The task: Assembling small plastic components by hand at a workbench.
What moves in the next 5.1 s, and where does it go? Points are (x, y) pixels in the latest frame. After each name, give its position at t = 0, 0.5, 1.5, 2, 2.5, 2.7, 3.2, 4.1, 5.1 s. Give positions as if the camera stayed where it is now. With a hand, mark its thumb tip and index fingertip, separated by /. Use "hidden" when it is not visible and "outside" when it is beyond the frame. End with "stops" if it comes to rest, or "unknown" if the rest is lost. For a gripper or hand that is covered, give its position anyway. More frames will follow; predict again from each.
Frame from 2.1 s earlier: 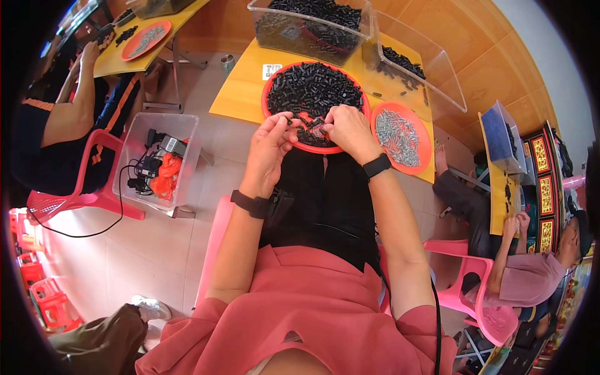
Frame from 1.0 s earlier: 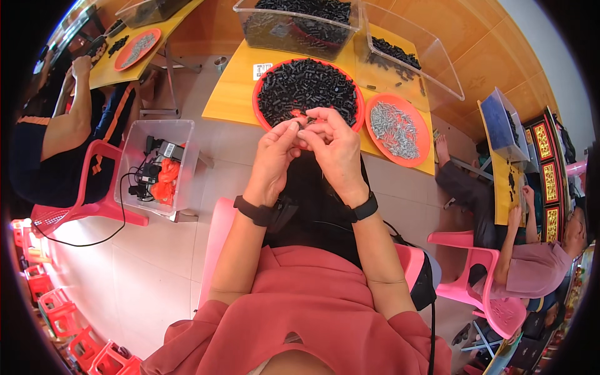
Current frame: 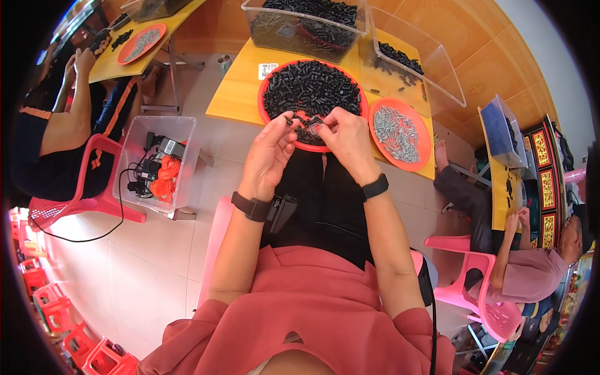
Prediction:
small black plastic sleeve: (289, 121) (305, 131) hidden hidden (331, 137) (333, 137) hidden hidden (267, 118)
left hand: (281, 118)/(290, 114) (296, 122)/(304, 117) (320, 132)/(320, 132) (328, 128)/(332, 132) (334, 137)/(339, 131) (335, 142)/(340, 135) (340, 157)/(341, 138) (325, 143)/(337, 144) (262, 116)/(264, 110)
right hand: (323, 127)/(327, 125) (312, 139)/(324, 121) (324, 140)/(333, 120) (332, 142)/(343, 118) (333, 146)/(336, 128) (334, 149)/(335, 130) (331, 168)/(345, 157) (318, 169)/(335, 163) (320, 108)/(318, 103)

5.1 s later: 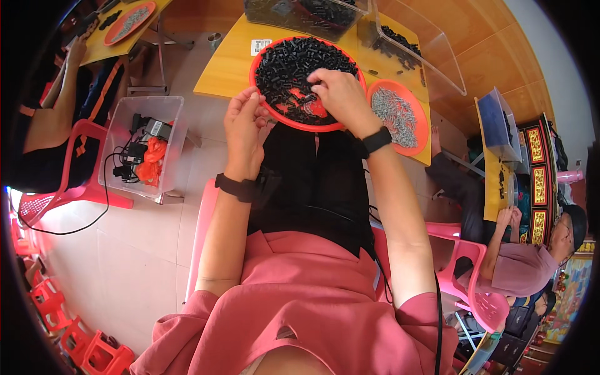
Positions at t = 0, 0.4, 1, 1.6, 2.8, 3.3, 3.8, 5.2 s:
small black plastic sleeve: (260, 95) hidden hidden (291, 97) (293, 100) (303, 103) (303, 106) (306, 109)
left hand: (255, 92)/(257, 87) (255, 94)/(257, 89) (257, 94)/(258, 89) (289, 99)/(290, 90) (286, 99)/(289, 94) (300, 107)/(301, 108) (299, 107)/(301, 103) (299, 108)/(299, 101)
right hand: (316, 87)/(315, 82) (300, 88)/(293, 87) (308, 91)/(307, 90) (298, 102)/(299, 98) (323, 107)/(328, 105) (310, 107)/(311, 97) (309, 105)/(314, 92) (313, 104)/(309, 106)

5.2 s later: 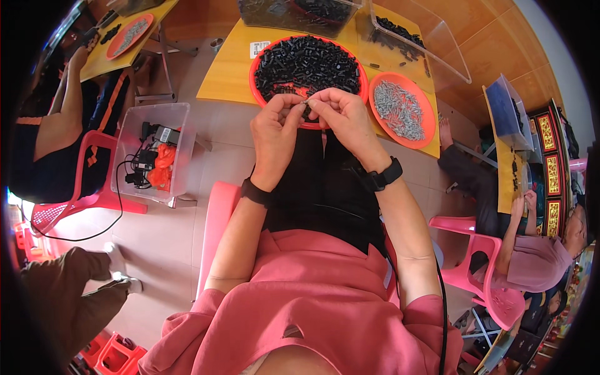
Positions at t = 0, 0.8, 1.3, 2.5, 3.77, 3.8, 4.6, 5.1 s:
small black plastic sleeve: (307, 107) (301, 102) (304, 110) (317, 112) (317, 114) (318, 115) stops
left hand: (300, 107)/(299, 100) (297, 106)/(295, 96) (295, 102)/(298, 93) (307, 107)/(315, 107) (305, 103)/(314, 107) (308, 104)/(317, 108) (309, 106)/(314, 107) (315, 108)/(317, 108)
right hand: (313, 102)/(310, 104) (317, 101)/(314, 103) (314, 113)/(314, 108) (324, 118)/(326, 111) (336, 103)/(330, 89) (336, 104)/(330, 89) (326, 126)/(330, 118) (328, 126)/(333, 119)

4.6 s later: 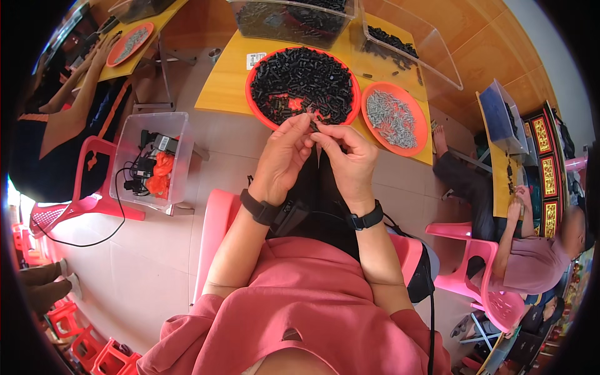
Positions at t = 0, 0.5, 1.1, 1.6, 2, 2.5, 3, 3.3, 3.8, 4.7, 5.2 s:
small black plastic sleeve: (312, 126) (315, 128) (318, 133) (321, 133) (321, 133) (318, 128) (326, 150) (327, 158) (324, 162) (326, 145) hidden
left hand: (302, 116)/(308, 117) (308, 119)/(310, 119) (309, 125)/(311, 123) (312, 125)/(316, 118) (315, 126)/(318, 120) (318, 131)/(316, 120) (323, 144)/(323, 155) (326, 157)/(325, 167) (323, 157)/(323, 167) (319, 135)/(320, 153) (225, 344)/(404, 313)
right hand: (318, 136)/(322, 128) (321, 136)/(325, 129) (320, 139)/(329, 117) (325, 141)/(333, 118) (324, 140)/(328, 121) (321, 144)/(328, 123) (324, 155)/(333, 138) (321, 169)/(337, 156) (319, 169)/(338, 162) (321, 153)/(339, 157) (351, 88)/(357, 88)

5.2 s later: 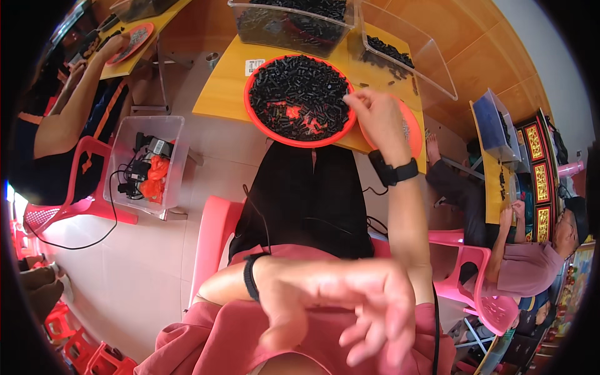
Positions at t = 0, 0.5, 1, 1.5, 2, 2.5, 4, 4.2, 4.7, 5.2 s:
small black plastic sleeve: hidden hidden hidden (310, 127) (280, 134) (275, 122) (292, 128) (300, 136) (248, 115) (250, 115)
left hand: (235, 351)/(406, 316) (185, 338)/(437, 357) (292, 202)/(355, 217) (302, 130)/(305, 120) (279, 131)/(285, 129) (266, 117)/(278, 116) (285, 126)/(291, 124) (294, 134)/(301, 133) (238, 114)/(246, 111) (239, 114)/(249, 108)
right hand: (350, 98)/(355, 97) (338, 111)/(342, 109) (337, 111)/(337, 108) (316, 129)/(316, 127) (308, 133)/(310, 136) (320, 120)/(319, 117) (300, 134)/(307, 134) (307, 139)/(315, 139) (300, 118)/(301, 116) (305, 112)/(304, 108)

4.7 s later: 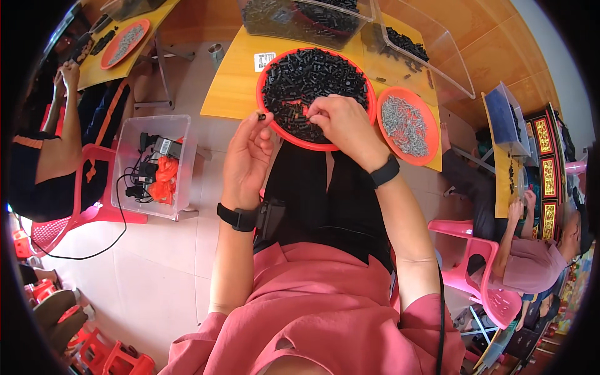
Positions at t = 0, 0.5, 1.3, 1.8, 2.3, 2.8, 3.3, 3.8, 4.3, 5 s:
small black plastic sleeve: (262, 117) (263, 117) (284, 121) (290, 125) (281, 118) (282, 121) (290, 122) (295, 125) (296, 132) (300, 139)
tiny dark insert pin: hidden hidden (304, 120) (296, 127) (290, 127) (287, 131) (296, 125) (301, 129) (299, 136) hidden
left hand: (251, 117)/(258, 112) (252, 116)/(262, 108) (272, 118)/(281, 113) (279, 122)/(288, 117) (269, 117)/(280, 111) (268, 119)/(281, 111) (280, 121)/(287, 112) (284, 122)/(291, 114) (286, 125)/(292, 122) (294, 132)/(296, 133)
right hand: (317, 117)/(317, 115) (321, 110)/(320, 106) (312, 123)/(313, 118) (304, 128)/(297, 121) (299, 122)/(288, 115) (294, 129)/(291, 127) (298, 130)/(303, 124) (303, 135)/(310, 127) (304, 142)/(310, 136) (306, 148)/(311, 143)

